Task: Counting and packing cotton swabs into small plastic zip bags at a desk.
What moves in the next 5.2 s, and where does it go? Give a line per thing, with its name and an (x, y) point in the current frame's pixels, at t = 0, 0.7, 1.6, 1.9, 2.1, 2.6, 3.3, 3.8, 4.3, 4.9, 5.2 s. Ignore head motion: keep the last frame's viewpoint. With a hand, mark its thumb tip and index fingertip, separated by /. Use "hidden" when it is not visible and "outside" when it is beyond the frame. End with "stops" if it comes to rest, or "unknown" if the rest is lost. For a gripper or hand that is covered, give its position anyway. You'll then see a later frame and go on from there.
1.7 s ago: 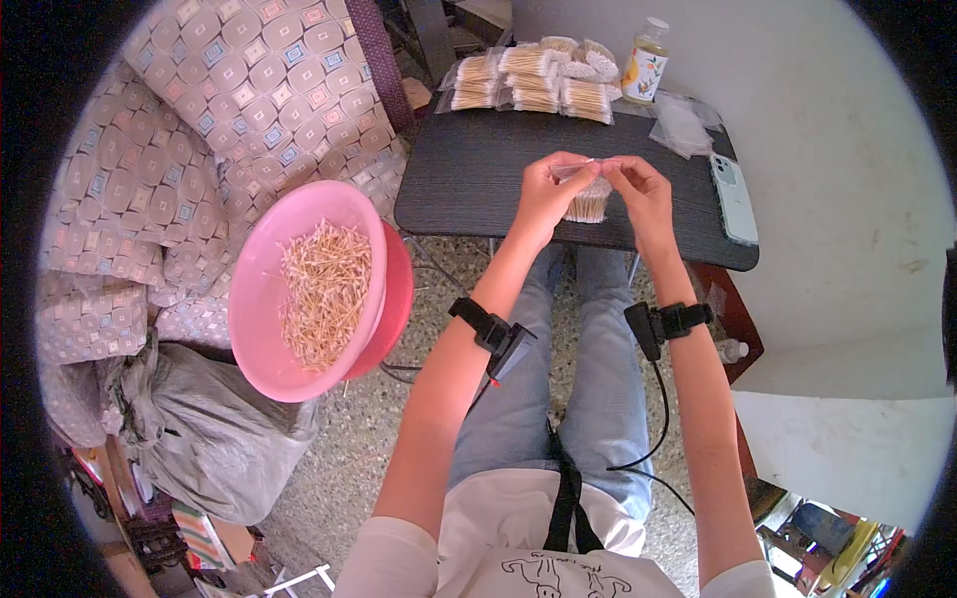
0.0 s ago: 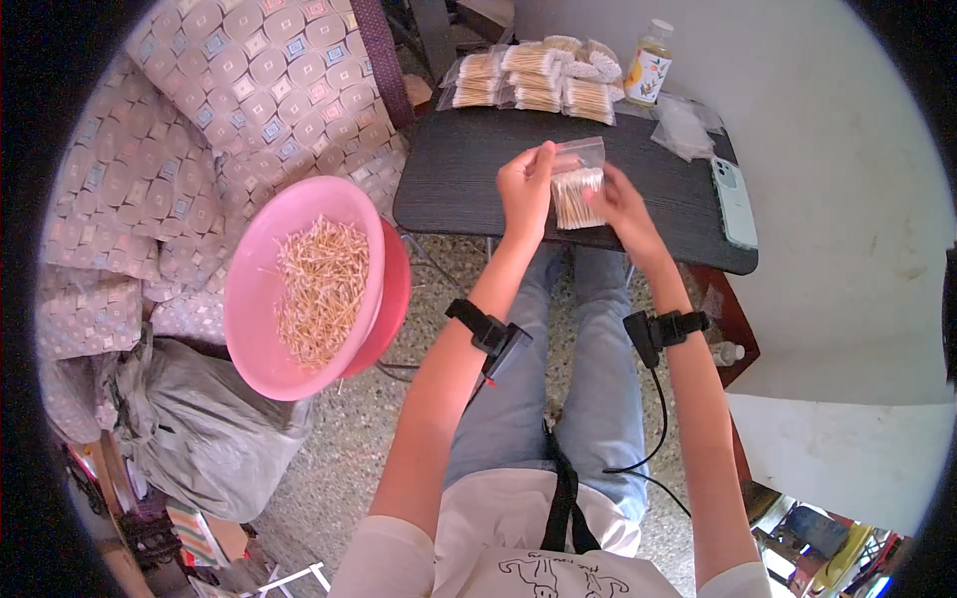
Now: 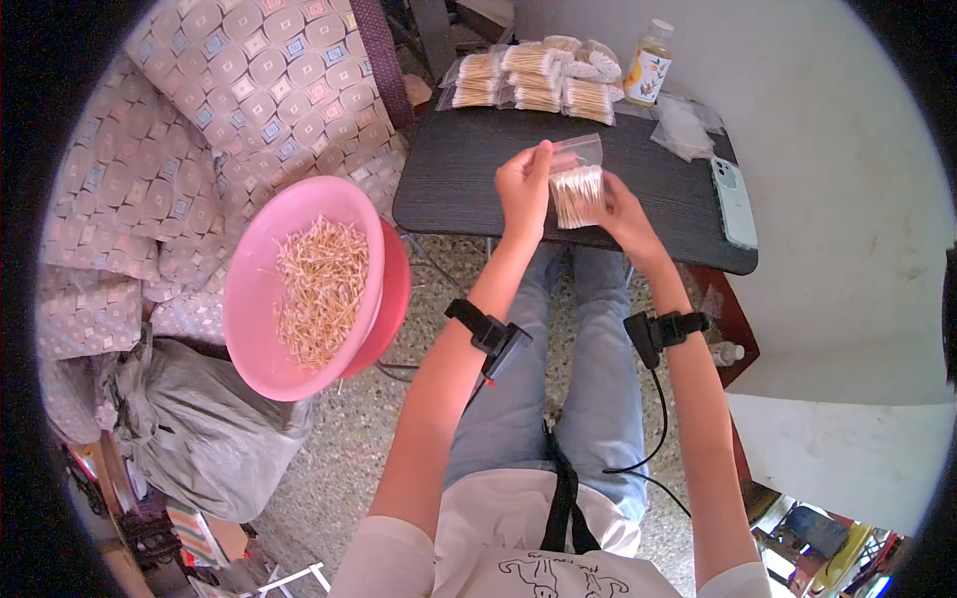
filled zip bag of cotton swabs: (576, 184) (616, 137) (577, 84) (571, 81) (573, 78) (588, 78) stops
clear plastic zip bag: hidden hidden hidden hidden hidden (680, 128) (639, 145) (578, 181) (564, 170) (582, 159) (563, 151)
left hand: (548, 142)/(562, 149) (532, 181)/(514, 158) (535, 182)/(516, 158) (532, 182)/(517, 157) (535, 181)/(521, 158) (536, 181)/(521, 158) (529, 185)/(513, 160) (531, 180)/(516, 157) (556, 169)/(559, 174) (567, 187)/(550, 184) (568, 185)/(562, 171)
right hand: (575, 199)/(582, 176) (641, 145)/(650, 136) (583, 89)/(589, 75) (576, 86)/(587, 66) (575, 84)/(589, 60) (661, 148)/(674, 139) (635, 141)/(645, 147) (582, 200)/(583, 181) (573, 176)/(577, 162) (589, 177)/(593, 171) (579, 183)/(582, 166)

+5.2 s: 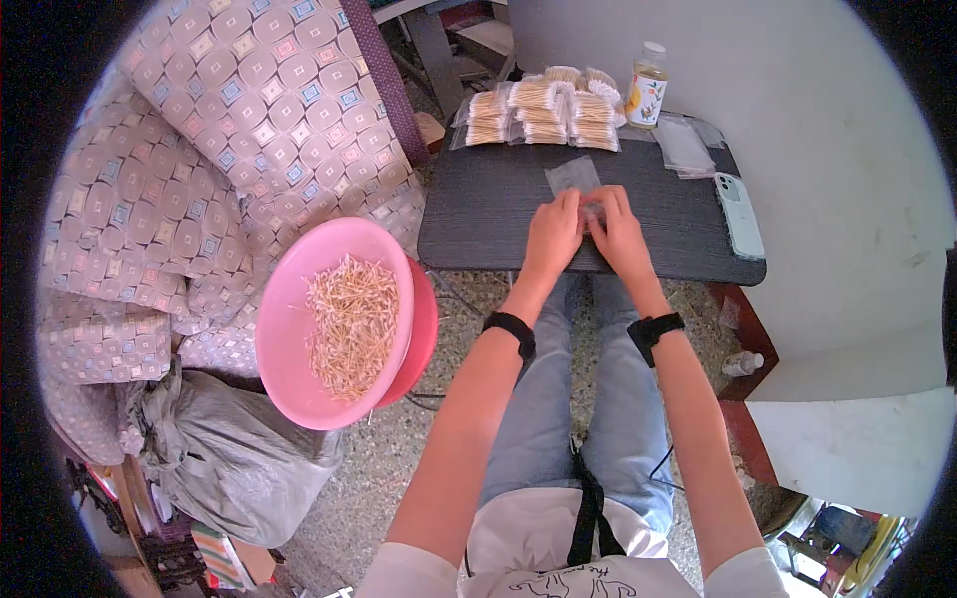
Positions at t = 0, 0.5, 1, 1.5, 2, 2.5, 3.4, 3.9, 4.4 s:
clear plastic zip bag: (574, 182) (581, 188) (610, 192) (604, 191) (605, 191) (604, 191) (600, 191) (603, 191) (641, 181)
handful of loose cotton swabs: hidden hidden hidden hidden hidden hidden (351, 279) (336, 279) (325, 283)
left hand: (581, 214)/(575, 201) (579, 214)/(577, 204) (590, 235)/(581, 222) (369, 275)/(349, 240) (365, 305)/(340, 263) (371, 302)/(341, 269) (348, 301)/(343, 270) (343, 287)/(331, 278) (333, 285)/(317, 288)
right hand: (592, 213)/(593, 195) (603, 212)/(605, 197) (626, 210)/(623, 196) (619, 209)/(615, 203) (619, 208)/(618, 204) (618, 207)/(618, 204) (613, 209)/(613, 206) (615, 207)/(615, 204) (650, 197)/(653, 196)

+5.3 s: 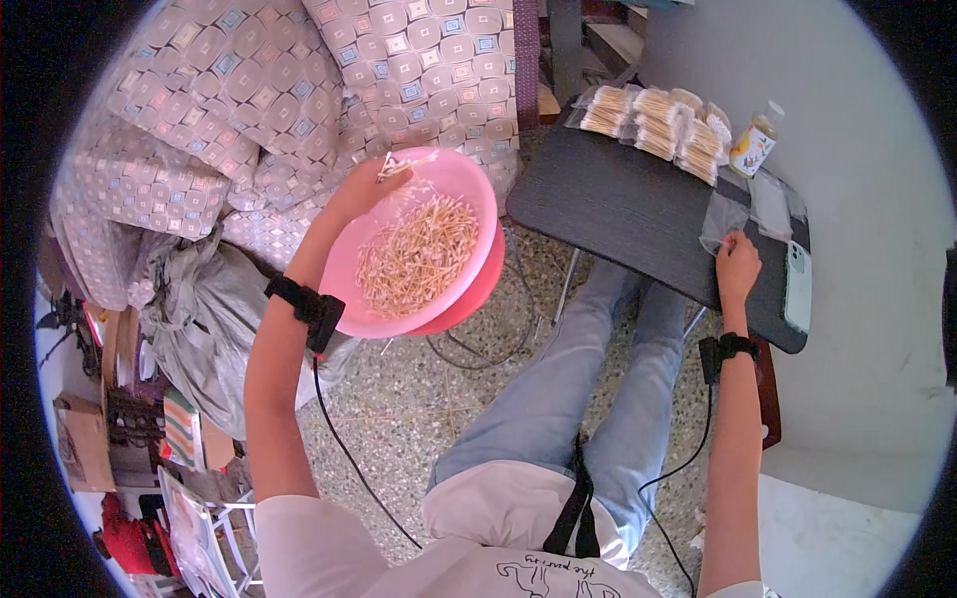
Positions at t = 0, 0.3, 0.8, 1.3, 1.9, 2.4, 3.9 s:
handful of loose cotton swabs: (396, 167) (496, 127) (636, 178) stops
left hand: (410, 176)/(401, 170) (497, 126)/(487, 130) (638, 182)/(625, 168) (637, 203)/(652, 170) (619, 183)/(623, 153) (627, 196)/(615, 158) (683, 233)/(686, 221)
right hand: (725, 239)/(728, 240) (721, 237)/(724, 238) (715, 239)/(718, 240) (716, 240)/(720, 240) (719, 242)/(723, 240) (718, 250)/(725, 239) (702, 249)/(715, 236)

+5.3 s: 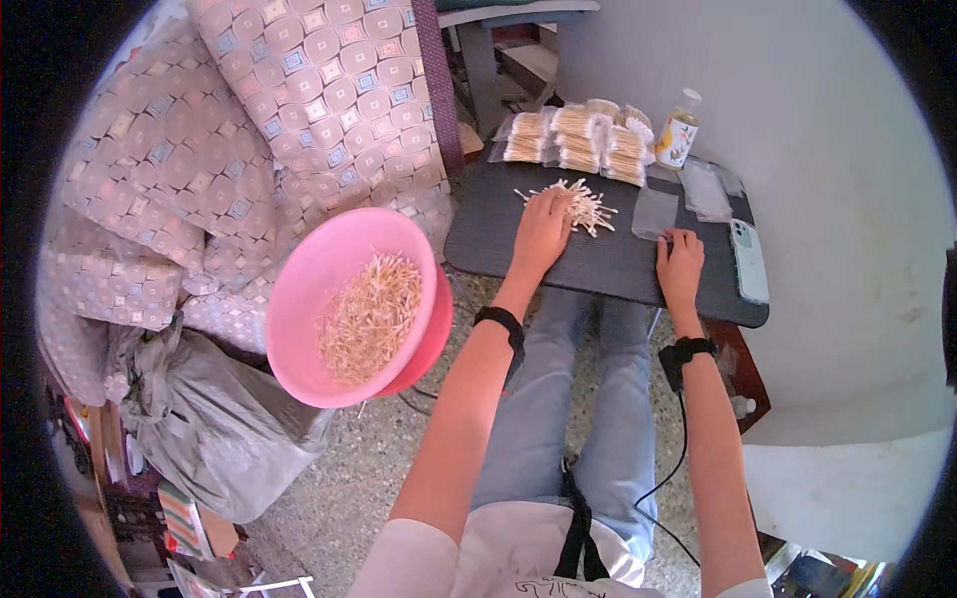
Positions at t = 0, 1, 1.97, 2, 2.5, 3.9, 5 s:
handful of loose cotton swabs: (574, 206) (576, 210) (569, 209) (567, 209) (558, 199) (566, 188) (569, 191)
left hand: (571, 220)/(566, 195) (557, 207)/(554, 198) (566, 220)/(567, 207) (566, 220)/(567, 208) (564, 218)/(565, 208) (546, 221)/(556, 203) (566, 260)/(575, 236)
right hand: (661, 239)/(668, 233) (661, 241)/(671, 231) (601, 246)/(609, 225) (593, 245)/(601, 225) (594, 200)/(593, 188) (572, 237)/(575, 215) (604, 256)/(598, 242)

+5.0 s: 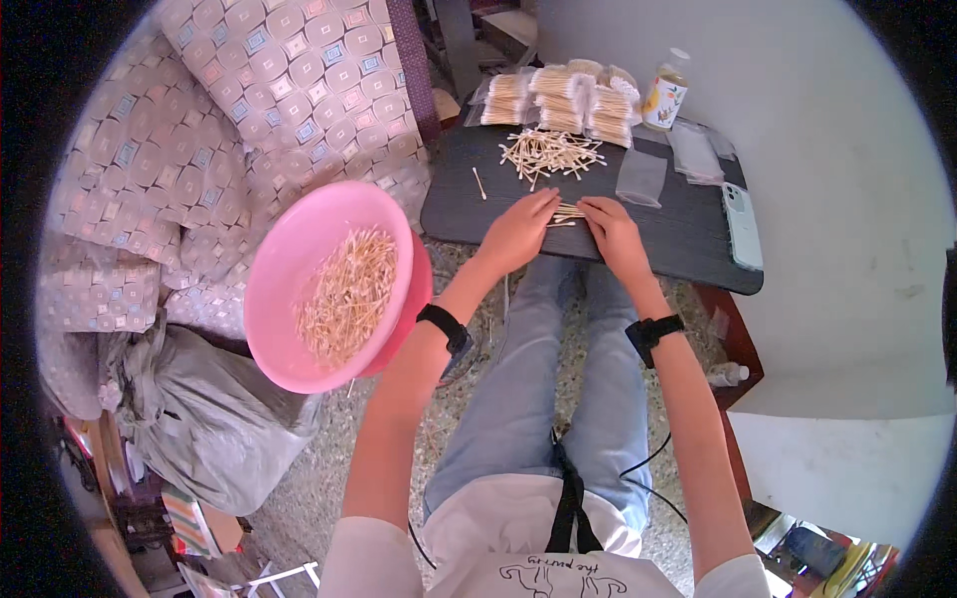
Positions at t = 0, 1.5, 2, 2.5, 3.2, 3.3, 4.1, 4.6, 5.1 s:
clear plastic zip bag: (641, 178) (641, 178) (641, 178) (641, 178) (634, 174) (632, 172) (640, 169) (636, 195) (635, 199)
small aligned bundle of cotton swabs: (565, 214) (571, 213) (581, 219) (592, 226) (637, 211) (639, 208) (642, 186) (643, 203) hidden
left hand: (548, 225)/(557, 200) (562, 222)/(564, 203) (559, 219)/(557, 211) (579, 231)/(580, 225) (617, 194)/(613, 188) (623, 197)/(618, 194) (638, 208)/(636, 200) (632, 200)/(638, 188) (630, 198)/(634, 191)
right hand: (588, 220)/(581, 206) (581, 223)/(577, 200) (582, 221)/(582, 213) (606, 237)/(604, 231) (647, 228)/(649, 231) (650, 226)/(651, 229) (649, 200)/(650, 198) (650, 211)/(656, 210) (651, 209)/(640, 210)

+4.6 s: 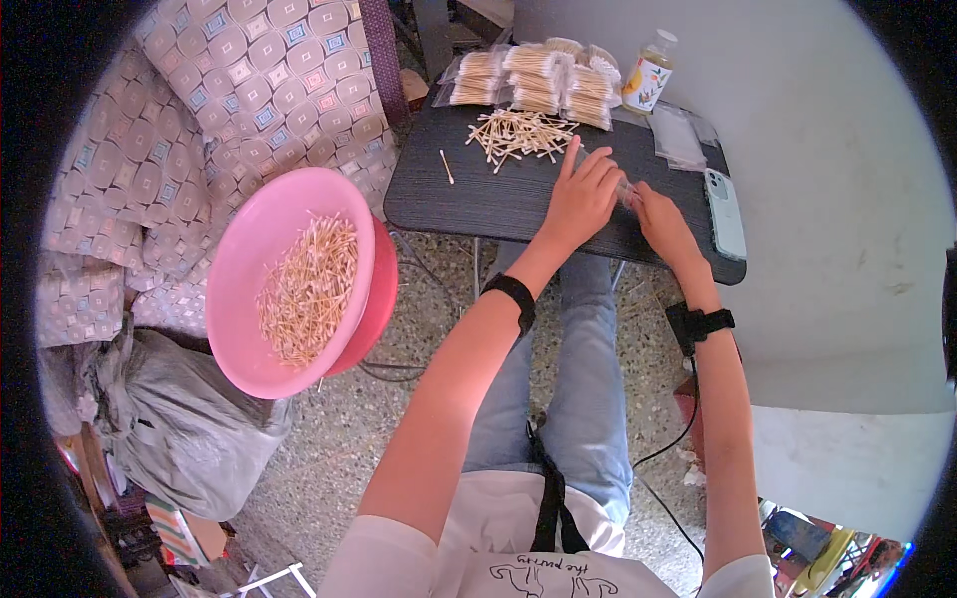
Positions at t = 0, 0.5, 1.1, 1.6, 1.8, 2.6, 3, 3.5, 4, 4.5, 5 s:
clear plastic zip bag: (616, 179) (616, 184) (616, 178) (621, 190) (619, 188) (625, 185) (644, 177) (653, 176) (663, 182) stops
small aligned bundle of cotton swabs: (624, 188) hidden hidden hidden hidden (618, 199) (632, 187) (635, 182) (640, 181) stops
left hand: (612, 185)/(620, 173) (610, 183)/(614, 175) (609, 185)/(615, 174) (618, 191)/(626, 178) (617, 193)/(623, 177) (600, 173)/(606, 149) (600, 177)/(605, 156) (595, 182)/(601, 161) (523, 169)/(510, 133) stops
right hand: (630, 197)/(636, 196) (632, 195)/(620, 196) (630, 195)/(619, 194) (621, 200)/(616, 201) (618, 207)/(615, 206) (636, 184)/(638, 175) (667, 188)/(672, 188) (659, 192)/(684, 178) (600, 198)/(620, 154) (536, 155)/(571, 118) (558, 151)/(565, 139)

